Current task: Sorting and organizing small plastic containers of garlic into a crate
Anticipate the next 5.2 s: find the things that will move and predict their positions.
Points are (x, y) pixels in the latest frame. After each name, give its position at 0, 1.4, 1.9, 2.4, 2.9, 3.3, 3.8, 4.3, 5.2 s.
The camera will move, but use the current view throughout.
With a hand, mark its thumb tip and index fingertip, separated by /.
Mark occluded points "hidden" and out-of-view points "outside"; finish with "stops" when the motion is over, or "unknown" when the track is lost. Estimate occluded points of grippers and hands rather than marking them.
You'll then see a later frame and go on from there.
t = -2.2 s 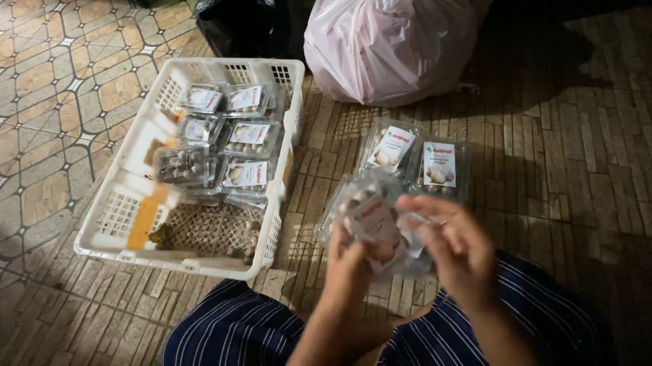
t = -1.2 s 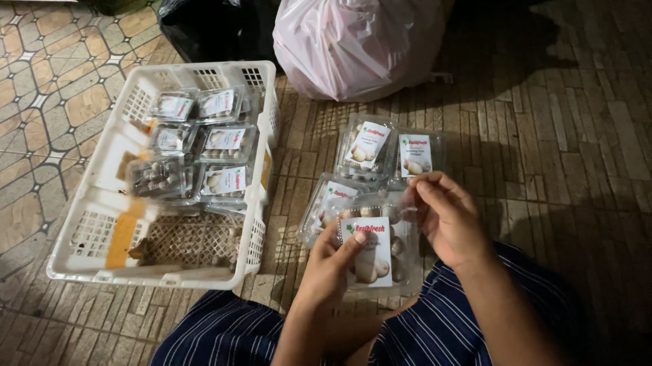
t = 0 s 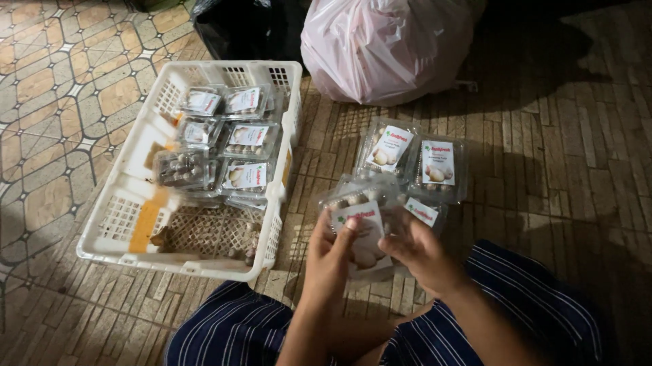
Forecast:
clear labeled garlic container: (365, 233) (369, 238) (370, 236) (397, 206) (433, 191) (431, 193) (431, 192) (428, 195) (433, 193)
left hand: (354, 221)/(357, 211) (324, 211)/(330, 211) (316, 206)/(321, 201) (363, 222)/(365, 232) (387, 241)/(384, 231) (390, 240)/(389, 234) (383, 232)/(385, 237) (381, 232)/(378, 233) (384, 238)/(386, 240)
right hand: (383, 242)/(373, 213) (376, 238)/(381, 227) (374, 236)/(380, 225) (408, 214)/(411, 200) (438, 199)/(433, 185) (434, 202)/(428, 193) (424, 212)/(438, 185) (413, 209)/(434, 191) (425, 217)/(442, 189)

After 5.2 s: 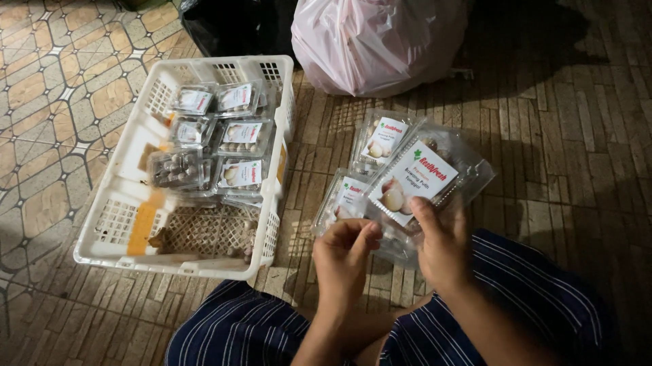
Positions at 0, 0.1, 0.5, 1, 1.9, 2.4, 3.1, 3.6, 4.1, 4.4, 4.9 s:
clear labeled garlic container: (424, 179) (419, 183) (409, 188) (404, 184) (494, 171) (504, 171) (494, 174) stops
clear labeled garlic container: (239, 174) (239, 174) (239, 174) (239, 174) (239, 174) (239, 174) (237, 180) (192, 183) (350, 176) (365, 207) (357, 215)
left hand: (377, 228)/(379, 230) (370, 225)/(370, 227) (352, 215)/(359, 222) (339, 207)/(349, 202) (335, 207)/(336, 194) (228, 177)/(233, 169) (216, 176)/(209, 190) (180, 185)/(189, 187) (347, 206)/(338, 186) (350, 221)/(343, 192) (361, 218)/(357, 205)
right hand: (418, 204)/(435, 176) (413, 206)/(429, 179) (402, 208)/(416, 185) (402, 205)/(410, 181) (496, 168)/(502, 164) (499, 157)/(505, 160) (511, 122)/(524, 113) (474, 127)/(481, 110) (374, 178)/(372, 175) (380, 188)/(372, 186) (392, 187)/(392, 198)

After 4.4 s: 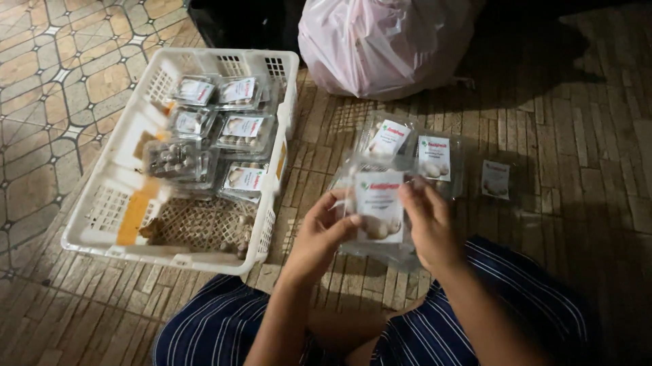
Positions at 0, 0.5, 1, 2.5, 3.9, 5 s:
clear labeled garlic container: (378, 206) (371, 213) (386, 231) (545, 112) (479, 170) (479, 170)
clear labeled garlic container: (243, 179) (243, 179) (243, 179) (243, 179) (243, 179) (209, 162)
left hand: (364, 220)/(356, 190) (377, 217)/(372, 204) (390, 236)/(381, 212) (366, 223)/(374, 220) (212, 169)/(211, 164) (203, 171)/(190, 168)
right hand: (396, 189)/(388, 186) (407, 188)/(407, 199) (426, 181)/(422, 186) (537, 121)/(546, 115) (512, 148)/(530, 152) (446, 134)/(453, 115)

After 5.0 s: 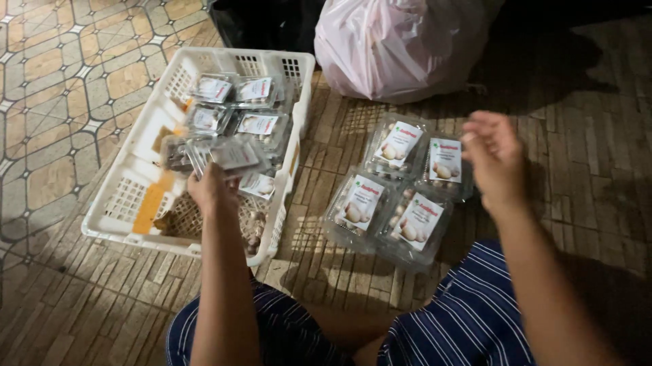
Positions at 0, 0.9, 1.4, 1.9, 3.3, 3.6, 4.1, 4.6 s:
clear labeled garlic container: (230, 157) (383, 189) (399, 211) (393, 200) (423, 177) (423, 178) (400, 202) (404, 195)
left hand: (224, 165)/(211, 162) (361, 211)/(360, 187) (389, 231)/(380, 195) (385, 210)/(382, 190) (393, 214)/(390, 217) (370, 205)/(370, 209) (360, 201)/(360, 205) (372, 209)/(375, 203)
right hand: (466, 136)/(474, 117) (418, 183)/(421, 171) (441, 174)/(439, 184) (425, 181)/(428, 189) (422, 174)/(432, 174) (424, 177)/(433, 175) (405, 203)/(411, 189) (410, 195)/(415, 184)

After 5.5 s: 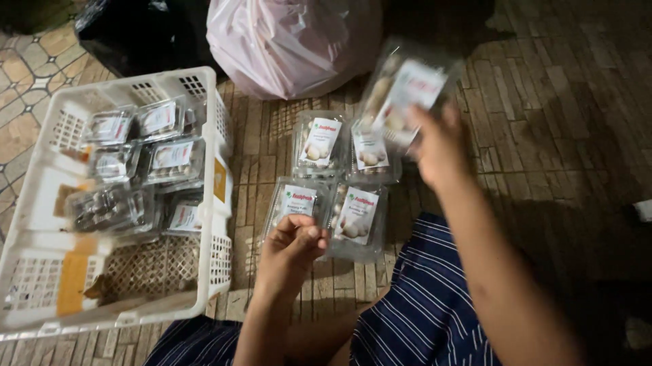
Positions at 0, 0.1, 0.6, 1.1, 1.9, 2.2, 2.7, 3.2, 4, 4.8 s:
clear labeled garlic container: (405, 97) (434, 78) (428, 140) (430, 143) (425, 146) stops
clear labeled garlic container: (185, 218) (185, 218) (185, 218) (185, 218) (186, 214) (168, 225) (224, 217) (298, 230) (282, 225) (284, 224)
left hand: (314, 230)/(310, 223) (309, 228)/(306, 222) (283, 222)/(286, 221) (107, 200)/(100, 203) (188, 217)/(185, 229) (153, 231)/(159, 239) (196, 222)/(189, 210) (281, 229)/(271, 203) (257, 225)/(255, 202) (268, 227)/(256, 204)
right hand: (409, 107)/(424, 101) (434, 96)/(441, 81) (437, 143)/(441, 136) (429, 114)/(456, 103) (422, 109)/(438, 88) (417, 110)/(430, 89) (352, 160)/(344, 151) (335, 189)/(333, 174) (324, 204)/(322, 199) (328, 219)/(329, 225)

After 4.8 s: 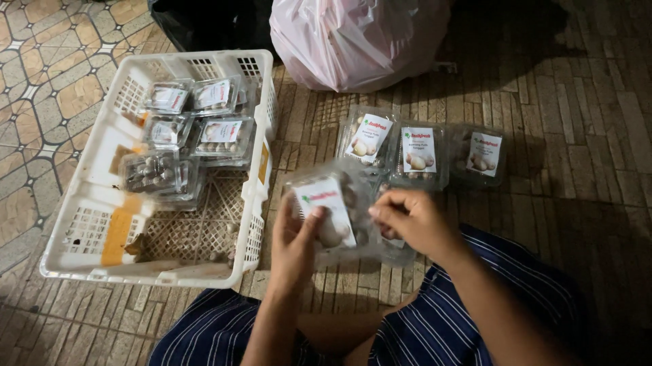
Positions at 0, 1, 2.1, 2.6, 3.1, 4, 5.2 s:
clear labeled garlic container: (331, 210) (354, 228) (352, 227) (314, 203) (308, 200) (317, 198) (359, 219)
left hand: (319, 210)/(307, 186) (341, 220)/(332, 191) (344, 221)/(334, 193) (296, 202)/(288, 183) (290, 199)/(281, 184) (298, 199)/(291, 184) (347, 220)/(335, 198)
right hand: (376, 212)/(377, 218) (395, 185)/(393, 182) (386, 185)/(389, 207) (355, 221)/(367, 242) (359, 226)/(366, 238) (366, 205)/(368, 226) (357, 214)/(361, 204)

